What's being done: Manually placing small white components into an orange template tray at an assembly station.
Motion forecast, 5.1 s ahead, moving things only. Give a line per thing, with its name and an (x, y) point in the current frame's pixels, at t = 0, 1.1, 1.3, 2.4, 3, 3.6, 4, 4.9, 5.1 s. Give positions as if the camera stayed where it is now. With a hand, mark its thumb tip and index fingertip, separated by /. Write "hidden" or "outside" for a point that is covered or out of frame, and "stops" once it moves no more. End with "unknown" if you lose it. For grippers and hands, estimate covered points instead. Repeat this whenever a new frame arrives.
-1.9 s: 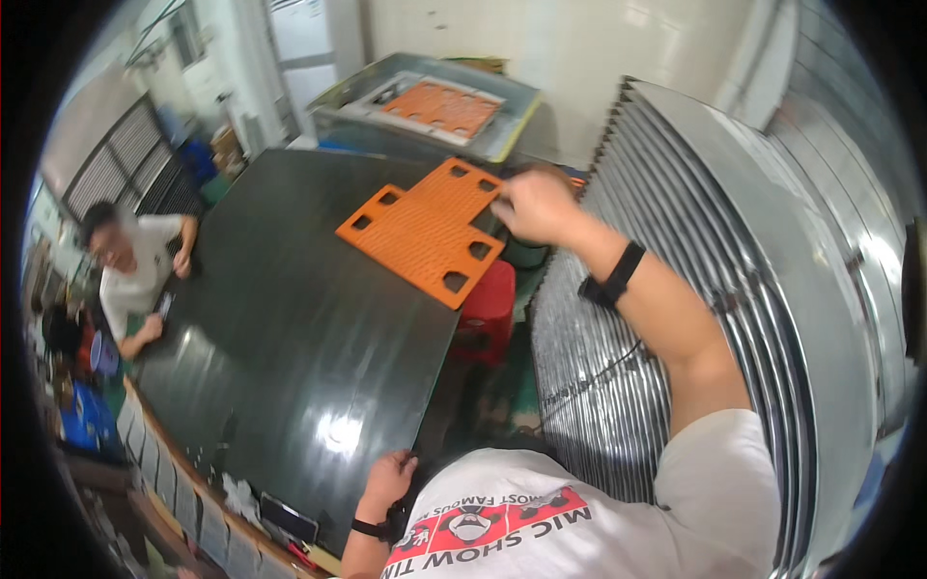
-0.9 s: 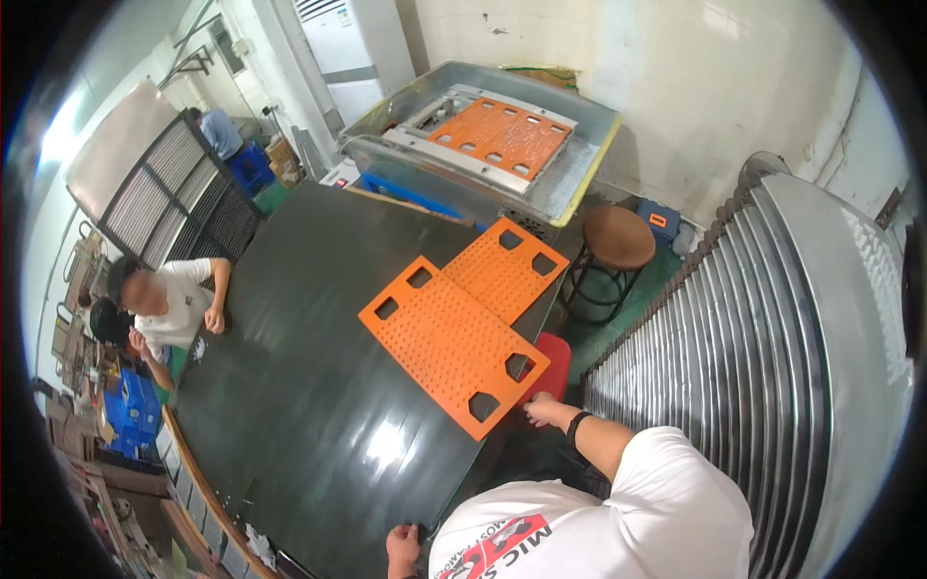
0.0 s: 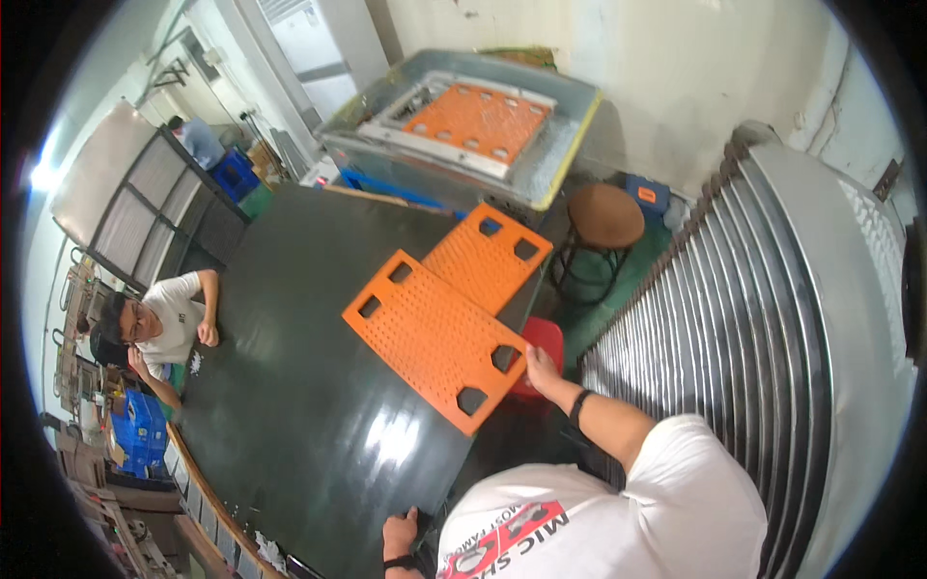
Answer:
left hand: (415, 509)/(406, 522) (446, 483)/(419, 499) (445, 486)/(417, 501) (437, 481)/(411, 495) (462, 380)/(451, 390) (517, 249)/(499, 251) (532, 244)/(515, 247) (486, 183)/(462, 184) (446, 211)/(423, 226)
right hand: (525, 345)/(526, 354) (562, 330)/(574, 331) (563, 315)/(571, 317) (635, 314)/(648, 304) (582, 243)/(584, 244) (597, 211)/(604, 213) (604, 194)/(609, 193) (480, 23)/(483, 20) (428, 56)/(426, 58)

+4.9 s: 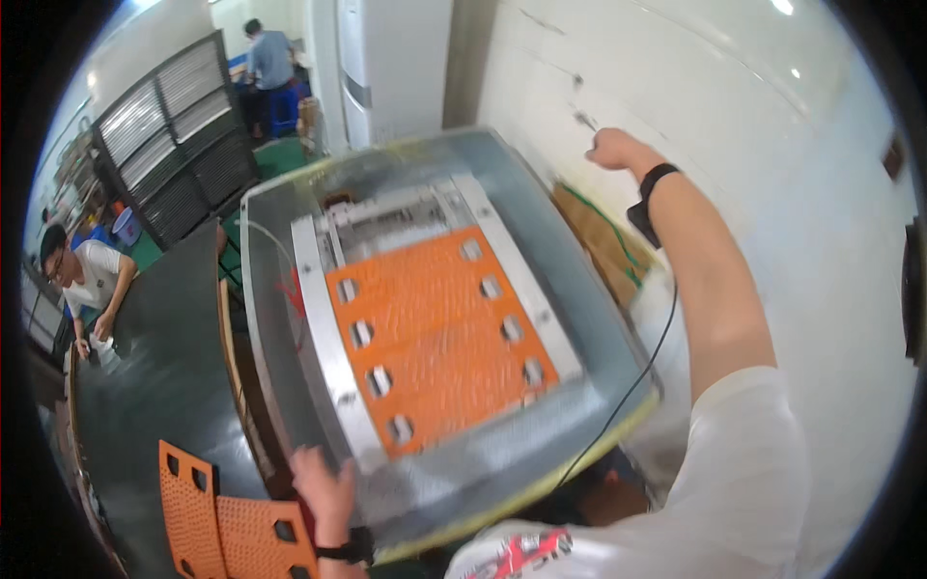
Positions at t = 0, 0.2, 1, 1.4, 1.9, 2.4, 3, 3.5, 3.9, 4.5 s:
left hand: (348, 469)/(316, 451) (300, 444)/(263, 442) (293, 478)/(273, 478) (280, 497)/(254, 495) (276, 493)/(250, 497) (272, 505)/(249, 506) (263, 494)/(239, 502) (277, 456)/(249, 464) (273, 442)/(243, 447) (317, 433)/(284, 425)
right hand: (589, 155)/(601, 151) (479, 153)/(479, 152) (360, 207)/(366, 214) (396, 200)/(401, 210) (417, 206)/(405, 205) (433, 183)/(442, 185) (483, 224)/(476, 222) (526, 290)/(517, 289) (567, 401)/(565, 393) (559, 426)/(560, 410)

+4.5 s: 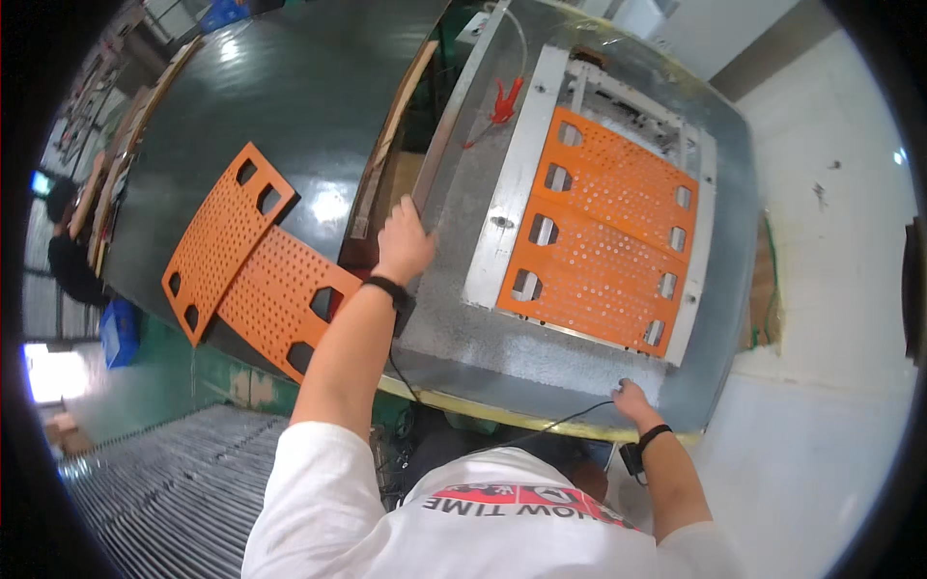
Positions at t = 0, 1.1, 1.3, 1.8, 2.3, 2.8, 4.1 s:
orange air blow gun with hose: (504, 104) (486, 117) (517, 115) (613, 34) (620, 21) (623, 31) (595, 40)
left hand: (433, 231)/(405, 202) (420, 240)/(406, 231) (439, 241)/(430, 230) (418, 237)/(405, 229) (415, 241)/(401, 234) stops
right hand: (610, 392)/(619, 380) (483, 109)/(518, 101) (519, 92)/(522, 102) (600, 30)/(617, 18) (602, 14)/(624, 4) (606, 26)/(626, 16) (579, 38)/(594, 24)

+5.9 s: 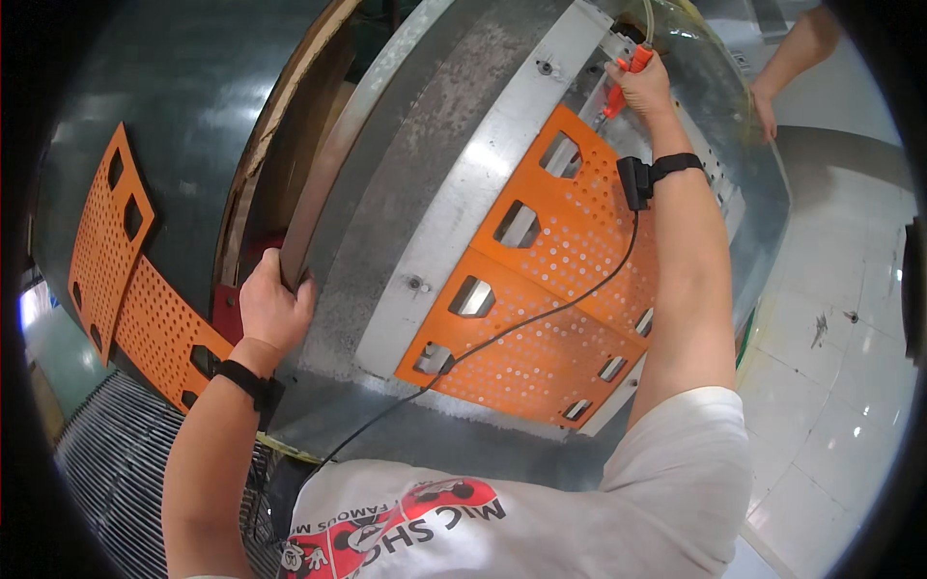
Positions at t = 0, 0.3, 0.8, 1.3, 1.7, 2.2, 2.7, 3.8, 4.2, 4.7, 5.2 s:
orange air blow gun with hose: (624, 81) (631, 86) (656, 51) (662, 59) (651, 47) (686, 72) (703, 95) (668, 117) (644, 114) (623, 113) (628, 108)
right hand: (604, 63)/(628, 60) (613, 71)/(636, 65) (633, 44)/(661, 37) (640, 58)/(660, 42) (627, 40)/(657, 28) (664, 59)/(689, 46) (684, 86)/(708, 77) (649, 106)/(668, 95) (624, 99)/(647, 96) (601, 103)/(622, 99) (606, 96)/(630, 92)

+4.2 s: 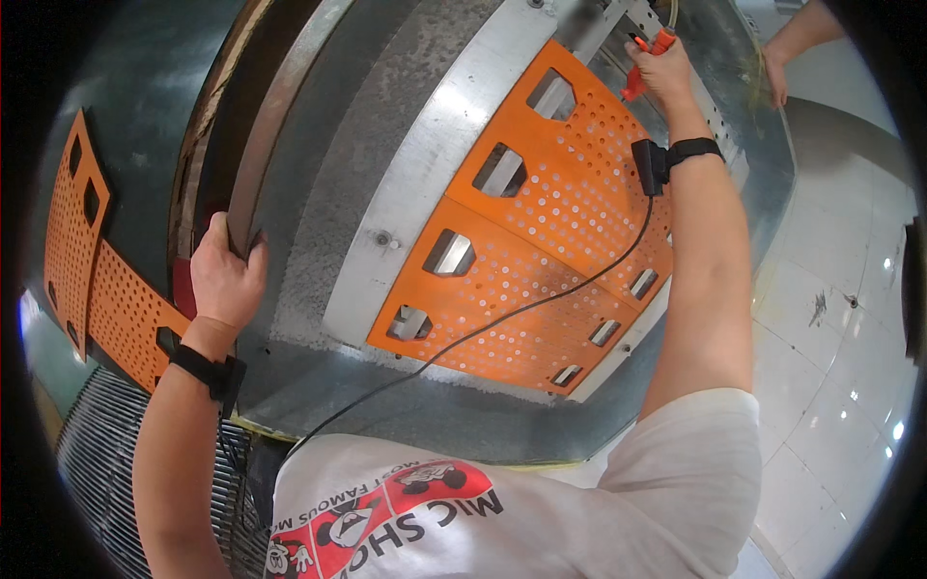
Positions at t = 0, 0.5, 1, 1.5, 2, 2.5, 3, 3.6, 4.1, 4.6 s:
orange air blow gun with hose: (646, 64) (623, 60) (630, 55) (629, 49) outside outside outside outside (450, 14) (425, 46)
left hand: (257, 234)/(238, 229) (261, 234)/(243, 231) (262, 234)/(243, 229) (266, 233)/(244, 230) (270, 240)/(248, 239) (272, 244)/(250, 241) (269, 243)/(249, 237) (272, 240)/(248, 236) stops
right hand: (625, 46)/(651, 45) (599, 48)/(623, 46) (605, 40)/(632, 39) (602, 38)/(635, 30) unknown

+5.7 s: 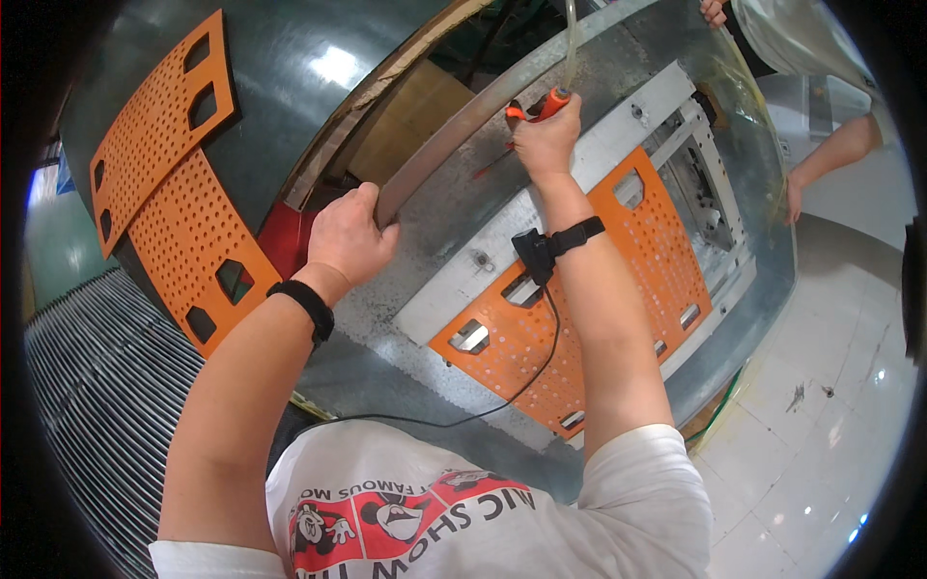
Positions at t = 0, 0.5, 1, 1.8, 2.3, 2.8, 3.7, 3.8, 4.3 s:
orange air blow gun with hose: (532, 117) (539, 126) (545, 119) (533, 130) (530, 132) (682, 103) (708, 170) (702, 175) (688, 184)
left hand: (391, 223)/(369, 211) (390, 222)/(368, 211) (388, 220)/(366, 209) (386, 221)/(365, 209) (386, 217)/(365, 207) (380, 219)/(362, 206) (376, 213)/(359, 200) stops
right hand: (516, 113)/(547, 101) (524, 130)/(548, 112) (527, 131)/(549, 106) (514, 143)/(529, 114) (509, 141)/(531, 117) (710, 61)/(740, 72) (696, 155)/(723, 150) (691, 157)/(717, 153) (676, 169)/(696, 159)

